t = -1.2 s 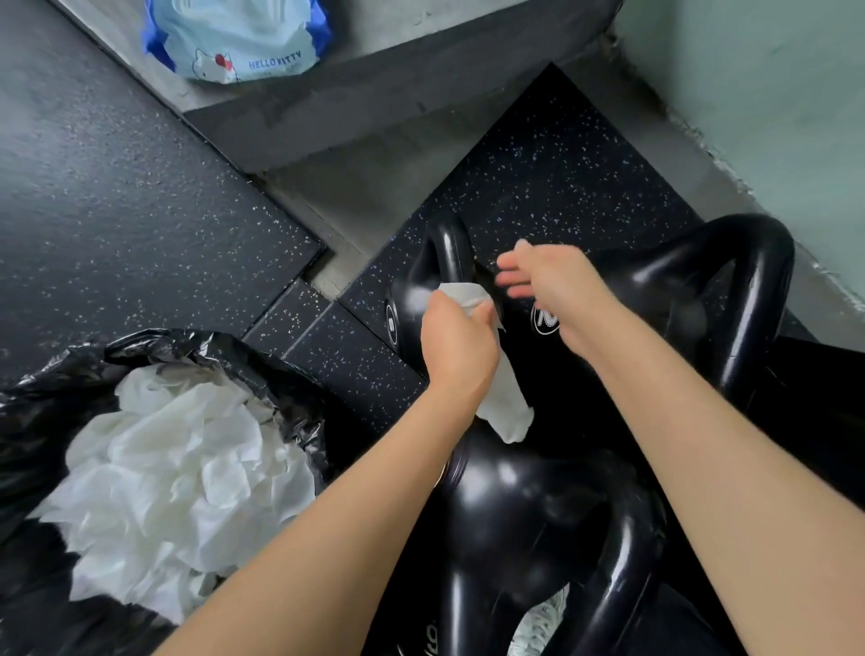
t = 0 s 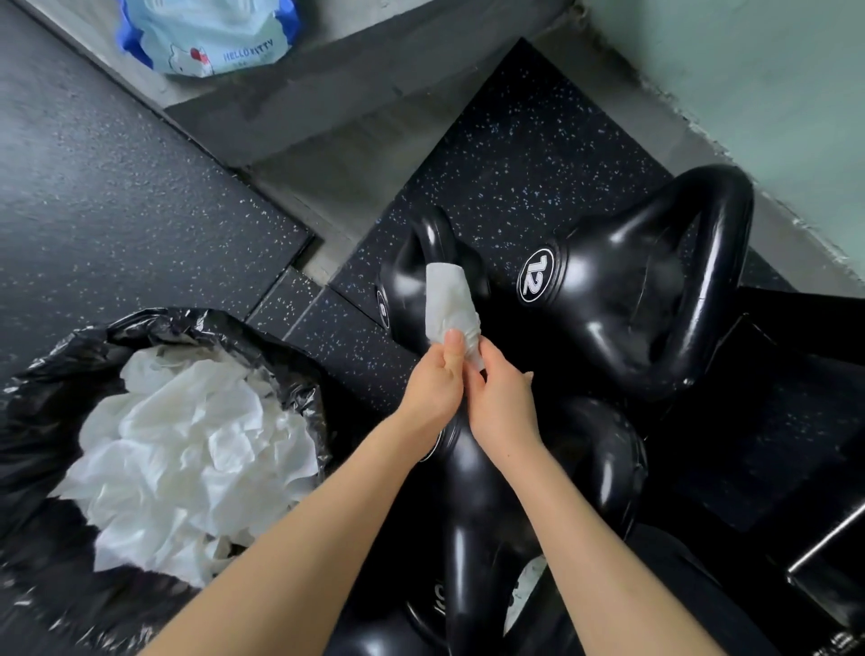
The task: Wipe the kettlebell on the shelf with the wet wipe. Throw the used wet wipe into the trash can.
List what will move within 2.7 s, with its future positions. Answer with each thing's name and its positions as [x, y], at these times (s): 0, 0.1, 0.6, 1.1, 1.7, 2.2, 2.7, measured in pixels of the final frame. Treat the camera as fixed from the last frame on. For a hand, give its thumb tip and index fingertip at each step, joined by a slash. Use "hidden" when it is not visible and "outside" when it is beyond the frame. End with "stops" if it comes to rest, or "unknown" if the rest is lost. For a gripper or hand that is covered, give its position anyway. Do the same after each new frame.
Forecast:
white wet wipe: [453, 314] [451, 314] [469, 263] [414, 172] [418, 319] [393, 403] outside
left hand: [456, 323]/[474, 351] [457, 325]/[465, 363] [423, 247]/[407, 256] [410, 165]/[409, 209] [414, 333]/[419, 311] [356, 410]/[369, 388] outside
right hand: [466, 351]/[459, 348] [462, 350]/[457, 366] [480, 280]/[482, 277] [414, 182]/[408, 201] [427, 306]/[419, 295] [414, 389]/[416, 344] outside

